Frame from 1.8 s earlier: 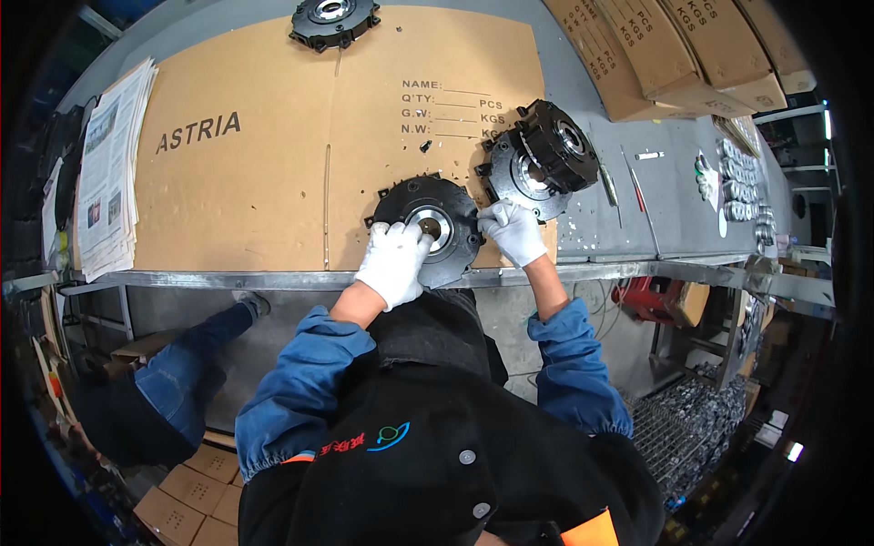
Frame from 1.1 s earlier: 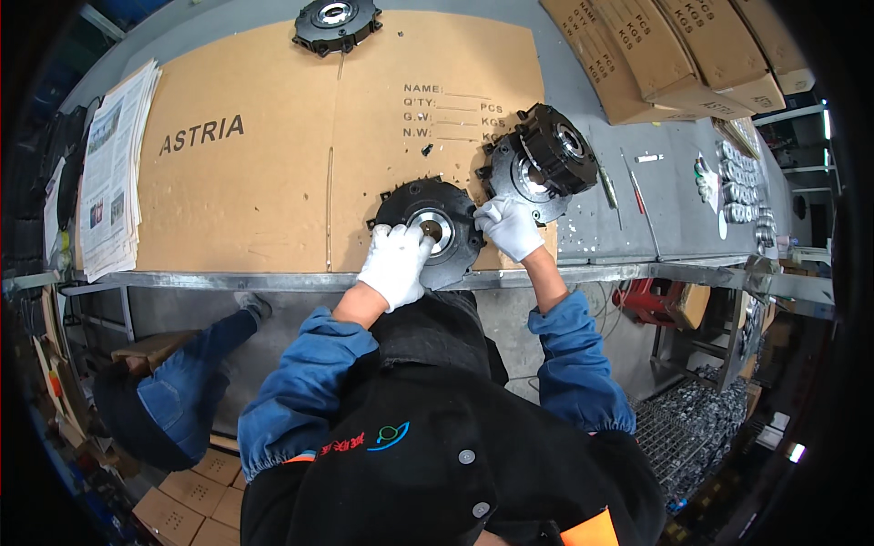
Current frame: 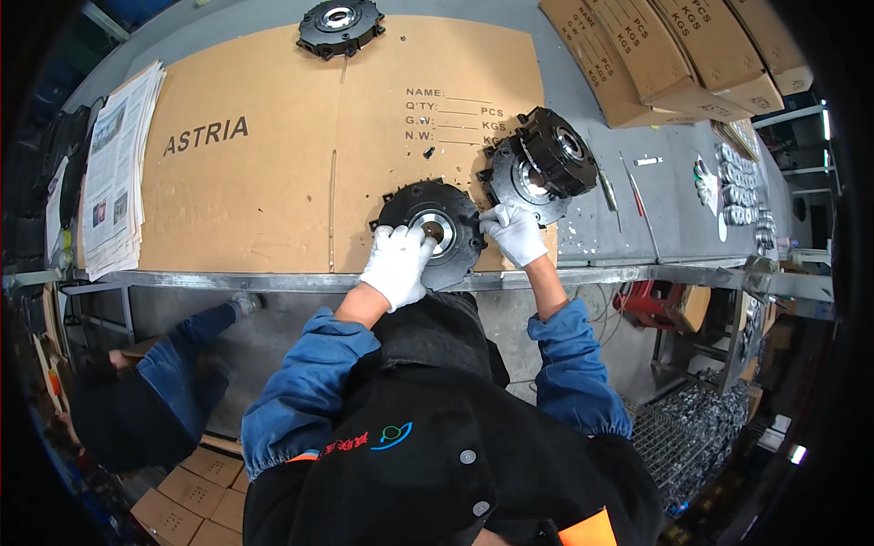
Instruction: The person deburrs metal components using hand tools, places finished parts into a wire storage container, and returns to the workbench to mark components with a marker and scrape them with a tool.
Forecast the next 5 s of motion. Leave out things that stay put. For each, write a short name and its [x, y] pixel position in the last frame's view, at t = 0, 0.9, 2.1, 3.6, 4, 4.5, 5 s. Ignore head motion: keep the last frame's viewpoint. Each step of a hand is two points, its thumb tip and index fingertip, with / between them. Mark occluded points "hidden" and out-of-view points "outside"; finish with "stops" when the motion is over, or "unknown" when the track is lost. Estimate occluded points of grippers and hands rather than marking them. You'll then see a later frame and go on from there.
white marker with black tip: hidden hidden hidden [584, 263] [603, 256] [606, 264] [642, 233]
right hand: [484, 226]/[486, 227] [481, 218]/[480, 222] [483, 223]/[483, 225] [580, 266]/[576, 261] [592, 270]/[589, 257] [593, 270]/[595, 261] [669, 219]/[628, 223]

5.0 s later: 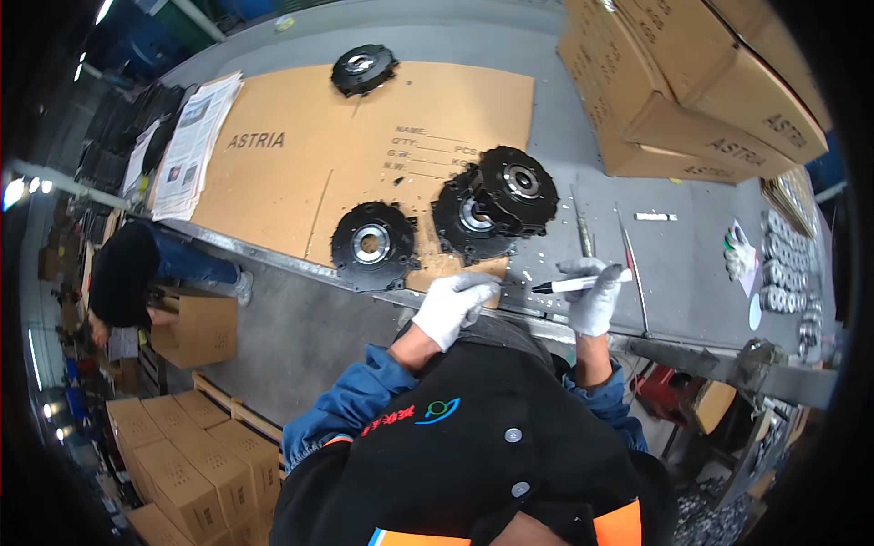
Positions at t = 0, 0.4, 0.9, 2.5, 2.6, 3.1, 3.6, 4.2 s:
white marker with black tip: [583, 283] [574, 276] [565, 275] [560, 311] [565, 302] [651, 219] [653, 253] [623, 265]
left hand: [492, 288]/[495, 284] [497, 283]/[499, 279] [497, 285]/[499, 282] [500, 272]/[509, 260] [512, 268]/[514, 252] [423, 249]/[410, 232] [356, 267]/[350, 255] [532, 290]/[517, 278]
right hand: [617, 269]/[573, 270] [594, 264]/[559, 267] [583, 261]/[554, 268] [530, 297]/[531, 283] [556, 285]/[550, 281] [634, 211]/[631, 216] [664, 237]/[654, 241] [643, 249]/[617, 261]

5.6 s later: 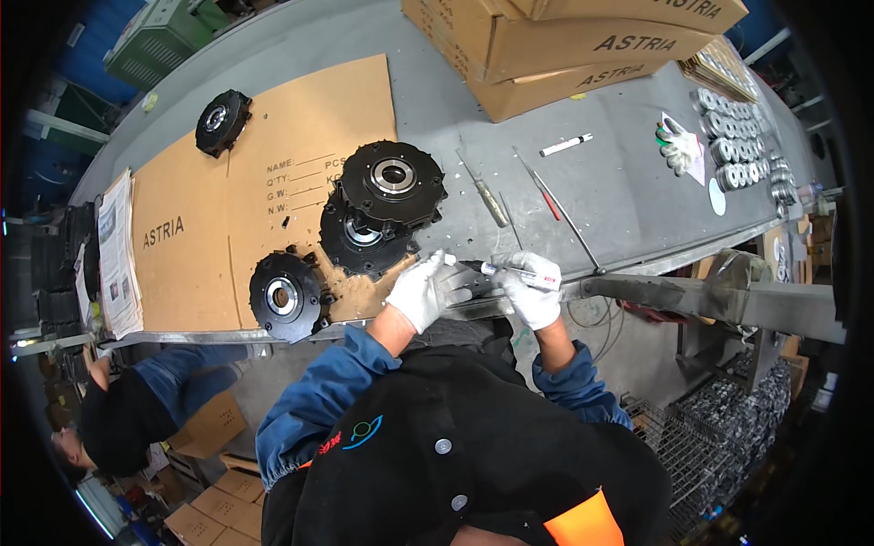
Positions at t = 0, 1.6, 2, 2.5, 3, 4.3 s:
black round metal housing: [287, 295] [297, 309] [284, 316] [282, 322] [285, 317] [288, 290]
white marker with black tip: [522, 274] [578, 193] stops
small white marker cap: [449, 259] hidden [481, 278] [481, 278] [481, 278] [495, 268]
left hand: [434, 252]/[448, 257] [330, 337]/[301, 305] [319, 361]/[291, 320] [319, 371]/[292, 327] [324, 366]/[296, 323] [322, 322]/[292, 287]
right hand: [497, 273]/[496, 264] [463, 273]/[463, 267] [369, 379]/[365, 369] [355, 367]/[359, 358] [364, 365]/[371, 361] [504, 272]/[514, 266]

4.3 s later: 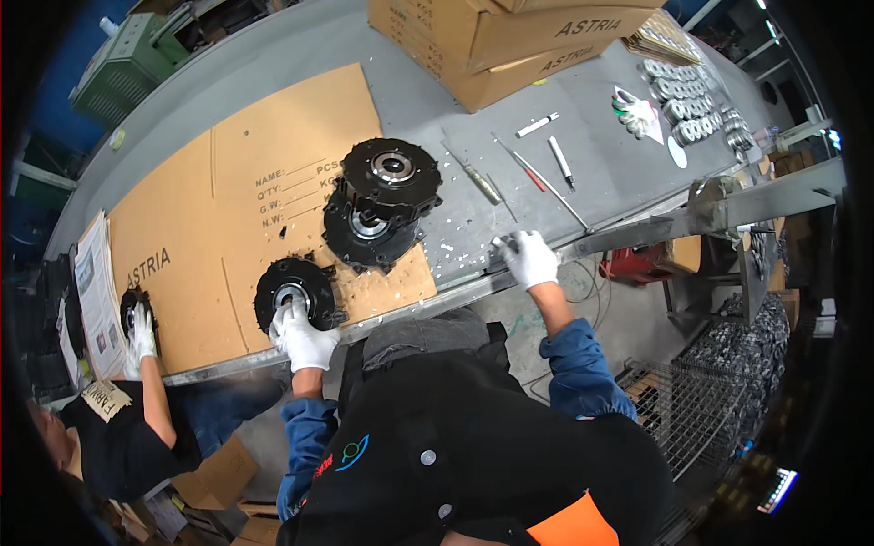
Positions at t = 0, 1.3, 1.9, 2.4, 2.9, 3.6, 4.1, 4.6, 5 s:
black round metal housing: [295, 299] hidden [295, 300] [295, 300] [295, 300] [295, 300] [295, 300] [299, 298] [260, 294]
white marker with black tip: [561, 161] [456, 183] [425, 188] [435, 197] [457, 221] [561, 154] stops
small white marker cap: [497, 243] [485, 206] [518, 195] [510, 207] hidden hidden hidden hidden hidden
flat metal hand file: [477, 177] [477, 177] [477, 177] [477, 177] [477, 177] [477, 177] [477, 177] [501, 171] [443, 192]
left hand: [334, 328]/[298, 296] [455, 184]/[456, 185] [404, 174]/[417, 173] [438, 186]/[448, 188] [482, 223]/[478, 215] [307, 306]/[289, 300] [267, 321]/[262, 333] [298, 300]/[259, 299] [258, 295]/[220, 278]
right hand: [504, 247]/[512, 241] [466, 215]/[467, 204] [511, 217]/[507, 201] [504, 226]/[499, 206] [498, 225]/[494, 242] [578, 173]/[580, 171] [495, 186]/[503, 182] [502, 184]/[507, 187] [411, 263]/[410, 254]

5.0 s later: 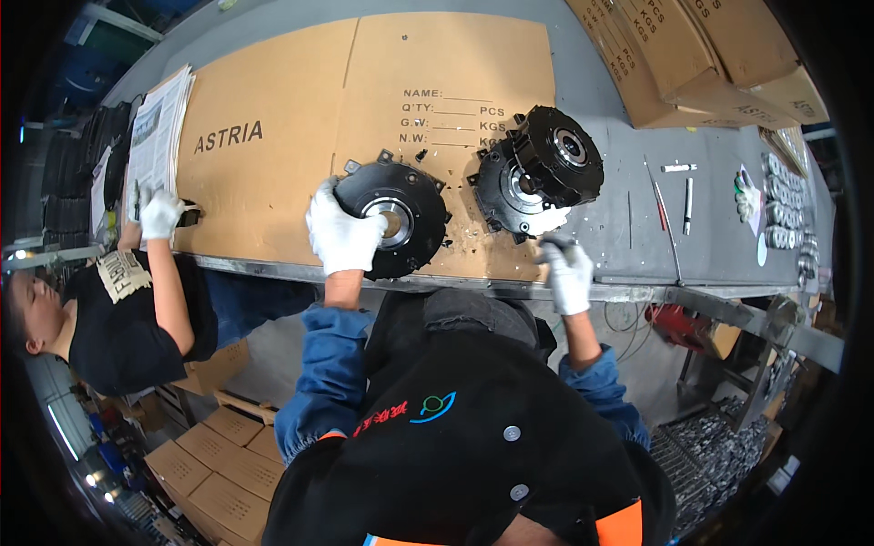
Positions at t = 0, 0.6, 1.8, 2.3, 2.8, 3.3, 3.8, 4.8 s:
black round metal housing: [389, 218] [385, 246] [398, 250] [404, 237] [395, 225] [380, 239] [401, 242] [442, 207]
flat metal hand file: [602, 196] [477, 196] [500, 188] [497, 180] [467, 168] [450, 189] [423, 240] [458, 196]
left hand: [374, 215]/[333, 181] [340, 220]/[343, 201] [325, 210]/[355, 228] [337, 204]/[363, 224] [381, 217]/[375, 177] [397, 234]/[380, 201] [419, 249]/[397, 216] [444, 216]/[434, 166]
right hand: [545, 246]/[545, 237] [443, 227]/[450, 209] [485, 214]/[477, 214] [477, 212]/[477, 204] [448, 201]/[454, 196] [469, 230]/[479, 194] [462, 288]/[459, 255] [479, 237]/[483, 204]

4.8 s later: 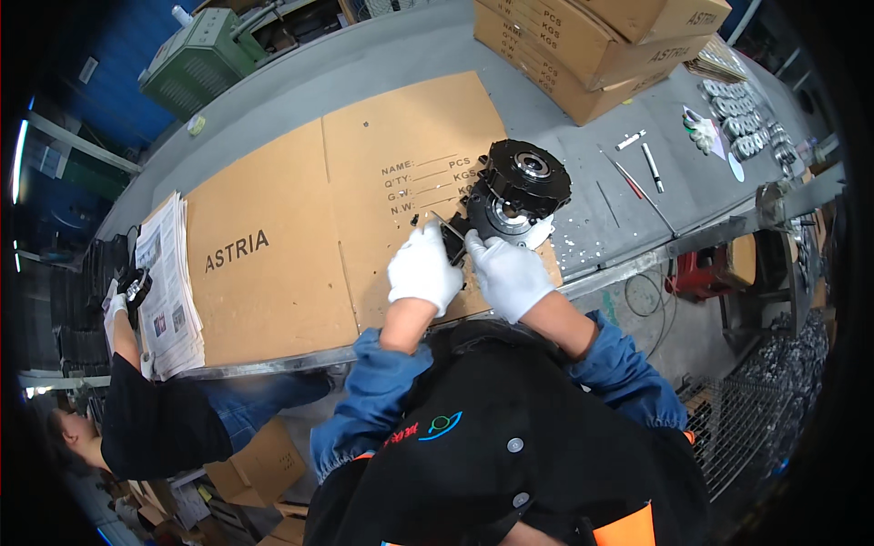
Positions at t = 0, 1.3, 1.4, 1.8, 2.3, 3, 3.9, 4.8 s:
black round metal housing: [445, 248] [424, 287] [431, 280] [448, 274] [447, 294] [431, 288] [446, 272] [616, 254]
flat metal hand file: [455, 232] [485, 166] [502, 167] [498, 189] [461, 218] [478, 247] [462, 254] [647, 205]
left hand: [449, 259]/[427, 221] [411, 321]/[394, 293] [401, 321]/[392, 281] [399, 313]/[401, 260] [448, 299]/[428, 274] [443, 279]/[425, 274] [449, 275]/[431, 266] [615, 234]/[610, 228]
right hand: [484, 264]/[477, 237] [503, 202]/[507, 187] [507, 205]/[508, 201] [504, 232]/[498, 228] [469, 254]/[471, 247] [529, 262]/[508, 235] [510, 275]/[495, 244] [668, 222]/[670, 223]

